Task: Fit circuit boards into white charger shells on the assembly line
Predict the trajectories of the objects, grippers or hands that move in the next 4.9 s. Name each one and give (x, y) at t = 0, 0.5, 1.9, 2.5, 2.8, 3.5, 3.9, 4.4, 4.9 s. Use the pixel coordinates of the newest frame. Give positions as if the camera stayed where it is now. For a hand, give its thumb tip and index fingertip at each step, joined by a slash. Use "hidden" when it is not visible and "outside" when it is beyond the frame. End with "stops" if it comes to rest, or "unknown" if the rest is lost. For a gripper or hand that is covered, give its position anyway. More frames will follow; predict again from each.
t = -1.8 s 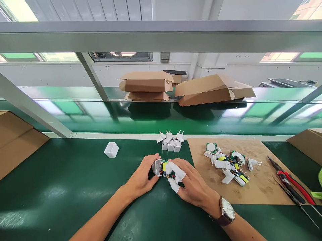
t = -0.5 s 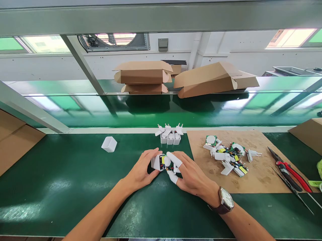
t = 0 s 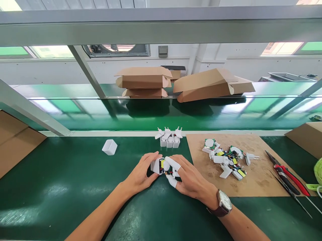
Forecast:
white charger shell: (155, 166) (155, 166) (156, 165) (155, 165) (157, 167) (163, 169) (163, 169) (164, 169) (164, 164)
circuit board with plug cap: (165, 166) (164, 166) (165, 165) (164, 165) (165, 167) (166, 166) (166, 167) (166, 169) (165, 174)
left hand: (156, 170)/(159, 153) (158, 171)/(158, 153) (159, 171)/(159, 153) (158, 171)/(160, 153) (159, 172)/(161, 154) (160, 175)/(161, 153) (161, 176)/(161, 154) (160, 174)/(164, 161) (167, 192)/(161, 158)
right hand: (173, 172)/(164, 164) (174, 171)/(165, 167) (174, 171)/(166, 165) (174, 172)/(165, 166) (174, 173)/(165, 167) (172, 173)/(169, 154) (168, 177)/(168, 156) (171, 173)/(165, 163) (177, 174)/(165, 164)

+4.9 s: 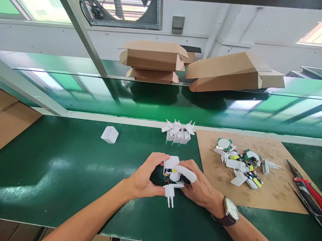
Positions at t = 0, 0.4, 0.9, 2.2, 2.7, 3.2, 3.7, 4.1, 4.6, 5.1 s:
circuit board with plug cap: (172, 176) (171, 176) (169, 167) (164, 162) (166, 160) (165, 161) (165, 165) (165, 165) (165, 163) (175, 164)
left hand: (172, 195)/(170, 157) (172, 194)/(171, 159) (162, 168)/(165, 151) (158, 163)/(155, 140) (160, 168)/(153, 140) (160, 163)/(165, 154) (158, 167)/(164, 153) (158, 168)/(163, 152) (158, 167)/(160, 146) (173, 177)/(167, 156)
right hand: (185, 176)/(174, 167) (183, 175)/(173, 165) (177, 174)/(174, 164) (177, 172)/(164, 168) (176, 169)/(170, 170) (174, 171)/(168, 165) (176, 172)/(169, 166) (176, 173)/(171, 165) (178, 173)/(169, 171) (178, 162)/(169, 157)

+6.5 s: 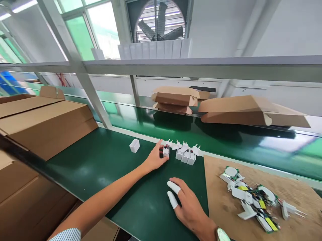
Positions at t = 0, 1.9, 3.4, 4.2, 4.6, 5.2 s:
white charger shell: (166, 151) (174, 151) stops
circuit board with plug cap: (167, 148) (176, 146) stops
white charger shell: (134, 145) (150, 155) (168, 167) (171, 173) (171, 173) (174, 176)
circuit board with plug cap: (231, 173) (230, 170) (186, 173) (180, 175) (180, 174) (176, 177)
left hand: (167, 158)/(163, 140) (159, 157)/(160, 153) (164, 164)/(166, 150) (169, 177)/(176, 159) (170, 178)/(176, 160) (172, 181)/(178, 161)
right hand: (174, 191)/(167, 182) (239, 175)/(232, 169) (194, 182)/(188, 168) (187, 186)/(184, 170) (186, 186)/(184, 168) (183, 182)/(183, 167)

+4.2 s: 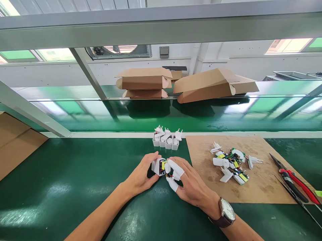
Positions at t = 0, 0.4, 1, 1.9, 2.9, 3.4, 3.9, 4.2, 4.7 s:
circuit board with plug cap: (166, 167) (165, 167) (163, 170) (157, 163) (155, 165) (154, 164) (160, 161) (161, 168) (157, 158)
left hand: (156, 171)/(158, 153) (157, 172)/(158, 153) (159, 175)/(161, 153) (157, 176)/(148, 145) (149, 161)/(153, 160) (150, 160)/(151, 154) (165, 184)/(153, 152) (164, 178)/(156, 157) (156, 167)/(154, 150)
right hand: (175, 176)/(168, 163) (174, 176)/(168, 161) (170, 173)/(167, 159) (166, 171)/(157, 169) (164, 172)/(157, 167) (164, 172)/(158, 166) unknown

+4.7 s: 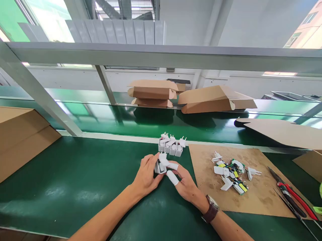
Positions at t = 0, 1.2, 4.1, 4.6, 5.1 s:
white charger shell: (160, 167) (152, 127) hidden hidden hidden
circuit board with plug cap: (163, 161) (153, 122) hidden hidden hidden
row of white chargers: (172, 147) (162, 126) hidden (130, 122) (130, 122)
left hand: (161, 170)/(160, 154) (153, 129)/(149, 121) unknown
right hand: (168, 171)/(163, 162) (170, 134)/(170, 125) unknown

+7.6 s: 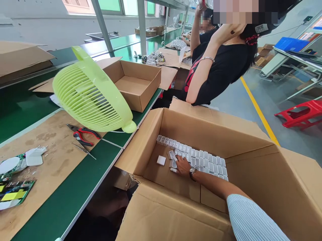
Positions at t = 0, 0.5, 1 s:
bunch of empty white shells: (177, 161) (114, 227) hidden

